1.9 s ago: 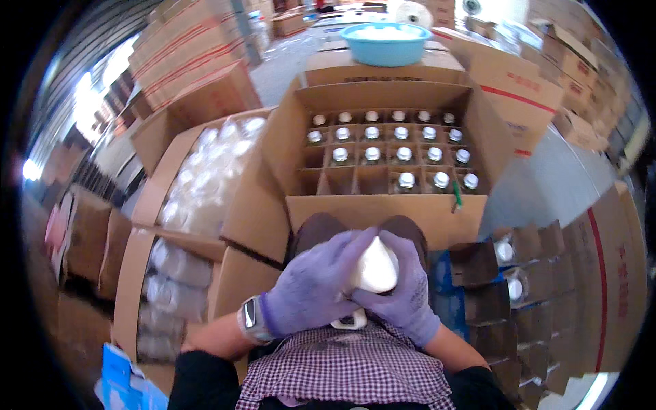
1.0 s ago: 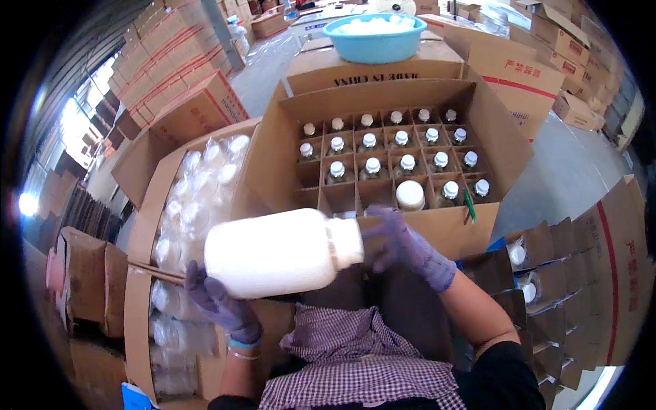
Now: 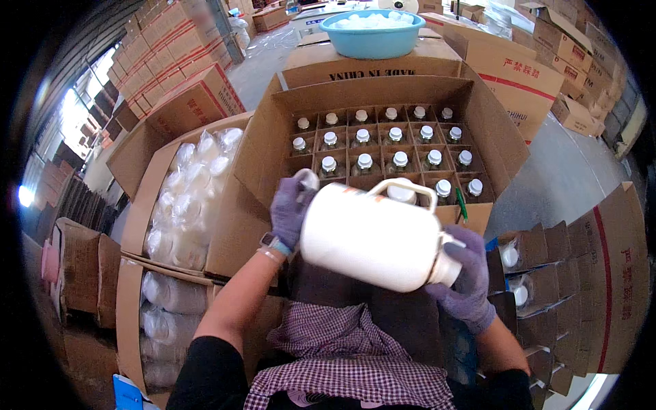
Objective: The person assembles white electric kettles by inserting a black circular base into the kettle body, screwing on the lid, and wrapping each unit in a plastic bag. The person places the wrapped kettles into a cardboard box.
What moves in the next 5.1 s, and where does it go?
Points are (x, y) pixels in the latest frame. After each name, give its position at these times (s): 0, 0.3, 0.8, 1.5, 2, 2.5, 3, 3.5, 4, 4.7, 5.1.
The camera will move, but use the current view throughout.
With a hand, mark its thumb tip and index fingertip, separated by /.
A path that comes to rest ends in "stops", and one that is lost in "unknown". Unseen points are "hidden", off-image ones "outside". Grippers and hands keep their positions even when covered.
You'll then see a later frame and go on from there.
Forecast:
white kettle body: (375, 238) (453, 228) (455, 218) (366, 307) (345, 284) (302, 306) (310, 269) (281, 246) (297, 248) (355, 286) (355, 289)
white cup-shaped kettle lid: (401, 192) (401, 192) (401, 192) (401, 192) (401, 192) (401, 192) (401, 192) (402, 192) (375, 247) (357, 336) (356, 336)
white round base with black center: (306, 182) (335, 194) (327, 196) (327, 196) (327, 196) (327, 196) (327, 196) (327, 196) (327, 196) (330, 195) (337, 187)
silver glass liner with white stopper: (329, 166) (329, 166) (323, 143) (296, 332) (424, 280) (356, 316) (386, 254) (327, 223) (338, 238) (358, 266) (360, 256)
left hand: (308, 190)/(303, 177) (343, 180)/(335, 167) (317, 149)/(309, 125) (297, 344)/(291, 304) (313, 296)/(307, 261) (322, 320)/(310, 277) (303, 300)/(272, 255) (239, 268)/(258, 254) (267, 286)/(266, 261) (345, 208)/(332, 177) (312, 176)/(340, 177)
right hand: (424, 286)/(444, 249) (478, 267)/(501, 245) (496, 254)/(511, 229) (410, 260)/(401, 248) (412, 295)/(419, 260) (341, 370)/(387, 292) (361, 274)/(403, 223) (400, 206)/(400, 178) (376, 251)/(378, 220) (383, 283)/(370, 255) (367, 230)/(376, 184)

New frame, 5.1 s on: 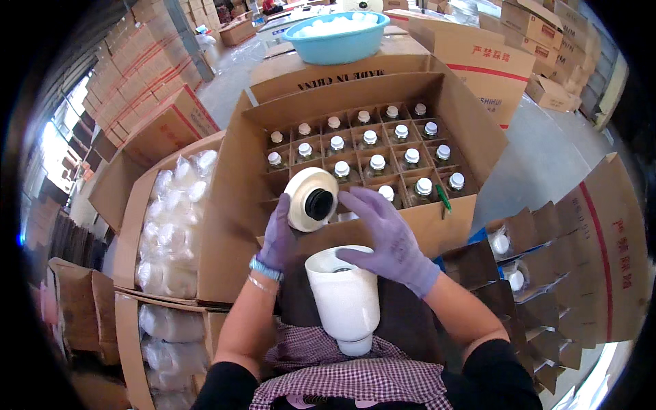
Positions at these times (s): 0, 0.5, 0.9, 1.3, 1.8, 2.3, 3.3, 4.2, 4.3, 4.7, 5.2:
white kettle body: (344, 293) (344, 293) (344, 293) (344, 293) (345, 294) (344, 303) (345, 302) (346, 311) (346, 308) (338, 304) (377, 305)
white round base with black center: (312, 200) (290, 242) (297, 234) (321, 212) (339, 248) (334, 258) (340, 256) (340, 278) (340, 273) (327, 262) (384, 256)
left hand: (284, 193)/(313, 189) (321, 277)/(291, 217) (332, 276)/(297, 215) (344, 263)/(320, 214) (322, 267)/(326, 248) (314, 267)/(324, 267) (302, 242)/(324, 247) (312, 307)/(321, 272) (307, 303)/(324, 267) (316, 244)/(312, 229) (355, 353)/(336, 305)
right hand: (345, 242)/(348, 195) (295, 267)/(303, 224) (304, 243)/(307, 203) (312, 224)/(314, 184) (351, 257)/(338, 243) (348, 262)/(340, 261) (359, 253)/(353, 248) (353, 248)/(334, 252) (352, 246)/(335, 246) (343, 292)/(329, 275) (364, 295)/(355, 260)

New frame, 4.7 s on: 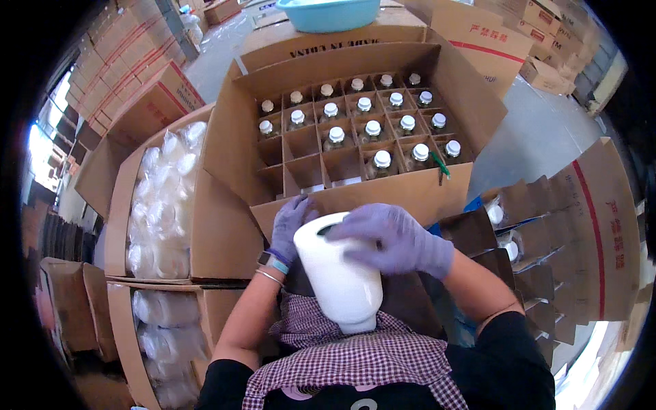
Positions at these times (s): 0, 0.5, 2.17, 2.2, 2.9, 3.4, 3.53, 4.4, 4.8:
white kettle body: (340, 272) (381, 290) (344, 278) (345, 280) (367, 328) (373, 311) (376, 298) (347, 264) (347, 264)
white round base with black center: (326, 229) (386, 236) (345, 240) (347, 243) (390, 314) (402, 282) (393, 264) (341, 216) (341, 216)
small green tool: (441, 165) (441, 165) (439, 144) (444, 140) (371, 291) (398, 259) (384, 233) (437, 158) (438, 163)
clear plastic bag: hidden hidden hidden hidden hidden hidden hidden (160, 235) (109, 186)
left hand: (314, 211)/(310, 196) (363, 322)/(340, 272) (321, 292)/(321, 252) (317, 292)/(321, 253) (339, 306)/(374, 278) (356, 321)/(353, 277) (358, 314)/(336, 274) (166, 223)/(163, 232) (57, 187)/(65, 150)
right hand: (352, 255)/(336, 238) (370, 260)/(359, 224) (443, 152)/(446, 147) (441, 147)/(443, 143) (437, 309)/(418, 316) (407, 278)/(410, 262) (392, 238)/(400, 224) (435, 162)/(446, 146) (390, 168)/(386, 131)

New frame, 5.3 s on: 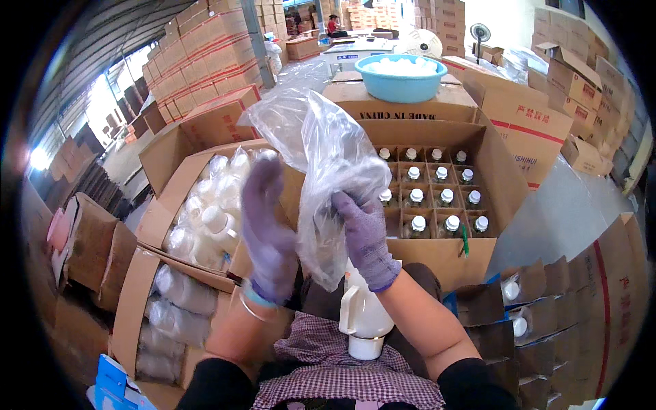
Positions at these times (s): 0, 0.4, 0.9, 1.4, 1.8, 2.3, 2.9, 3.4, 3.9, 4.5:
white kettle body: (366, 305) (366, 305) (369, 298) (497, 307) (539, 367) hidden hidden hidden (522, 358) (522, 358)
white cup-shaped kettle lid: (365, 346) (365, 346) (363, 352) (494, 348) (546, 389) hidden hidden hidden (523, 355) (523, 355)
clear plastic bag: (328, 169) (329, 200) (369, 280) (488, 293) (540, 369) hidden hidden hidden hidden hidden
white kettle body: (221, 231) (221, 231) hidden hidden hidden (225, 231) (227, 230) (292, 212) (330, 301) (296, 261)
white cup-shaped kettle lid: (213, 217) (213, 217) hidden hidden hidden (211, 216) (211, 212) (374, 236) (386, 330) (358, 270)
white round base with black center: hidden hidden hidden hidden hidden hidden hidden (239, 198) (294, 277) (252, 249)
left hand: (313, 213)/(261, 159) (289, 212)/(301, 204) (336, 312)/(335, 304) (432, 385)/(445, 372) (336, 288)/(346, 280) (213, 218)/(206, 212) (230, 222)/(223, 225) (321, 286)/(323, 281) (288, 292)/(301, 283) (250, 274)/(257, 259)
right hand: (338, 190)/(330, 181) (387, 224)/(390, 215) (386, 354)/(386, 341) (469, 347)/(502, 329) (542, 384)/(551, 392) (542, 319)/(548, 315) (495, 292)/(504, 277) (433, 304)/(444, 256) (384, 348)/(393, 315) (356, 268)/(362, 247)

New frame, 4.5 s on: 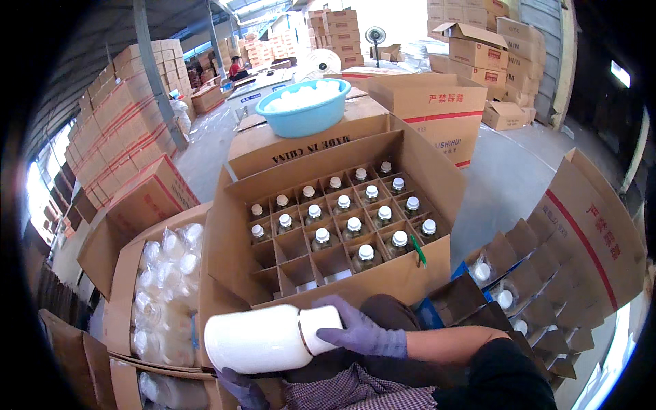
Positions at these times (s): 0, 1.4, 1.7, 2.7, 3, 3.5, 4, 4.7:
white kettle body: (258, 339) (308, 346) (328, 347) (432, 255) (440, 253) (376, 331) (353, 373) (344, 388)
white cup-shaped kettle lid: (321, 329) (367, 253) stops
white round base with black center: (211, 342) (255, 354) (273, 348) (291, 274) stops
silver glass liner with white stopper: (322, 238) (322, 238) (322, 238) (315, 239) (315, 221) (308, 393) (304, 398) (376, 382)
left hand: (222, 366)/(222, 347) (246, 357)/(265, 339) (262, 360)/(276, 348) (332, 243)/(315, 236) (315, 223)/(299, 208) (329, 386)/(279, 320) (321, 408)/(308, 384) (324, 377)/(333, 343)
right hand: (318, 331)/(315, 304) (364, 348)/(345, 325) (379, 348)/(377, 312) (465, 285)/(482, 261) (485, 286)/(494, 256) (441, 283)/(428, 261) (376, 326)/(371, 321) outside/(362, 366)

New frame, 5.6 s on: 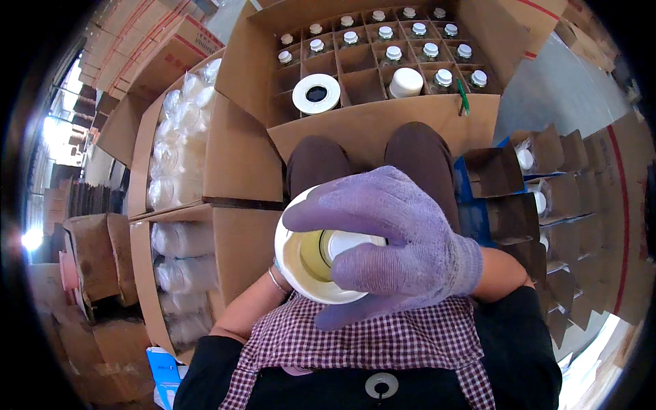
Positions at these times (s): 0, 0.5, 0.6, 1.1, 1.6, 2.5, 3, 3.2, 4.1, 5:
white kettle body: (323, 249) (331, 249) (334, 248) (334, 238) (336, 232) (304, 234) (300, 241) (292, 196) (272, 157) (341, 187)
white cup-shaped kettle lid: (406, 83) (406, 83) (406, 83) (406, 83) (406, 83) (406, 83) (406, 83) (406, 83) (354, 137) (355, 246)
silver glass liner with white stopper: (346, 247) (351, 255) (351, 251) (333, 245) (338, 233) (328, 230) (319, 238) (321, 195) hidden (339, 170)
left hand: (328, 223)/(357, 196) (333, 221)/(363, 196) (335, 219)/(363, 194) (334, 217)/(359, 191) (325, 215)/(349, 194) (295, 217)/(313, 189) (278, 207)/(305, 186) (262, 204)/(288, 185) (240, 187)/(255, 175) (345, 208)/(341, 185)
right hand: (328, 327)/(324, 274) (336, 325)/(350, 283) (338, 319)/(345, 272) (334, 301)/(342, 231) (335, 272)/(330, 202) (302, 283)/(278, 183) (320, 287)/(266, 237) (319, 245)/(274, 196) (366, 161)/(349, 113) (397, 170)/(402, 129)

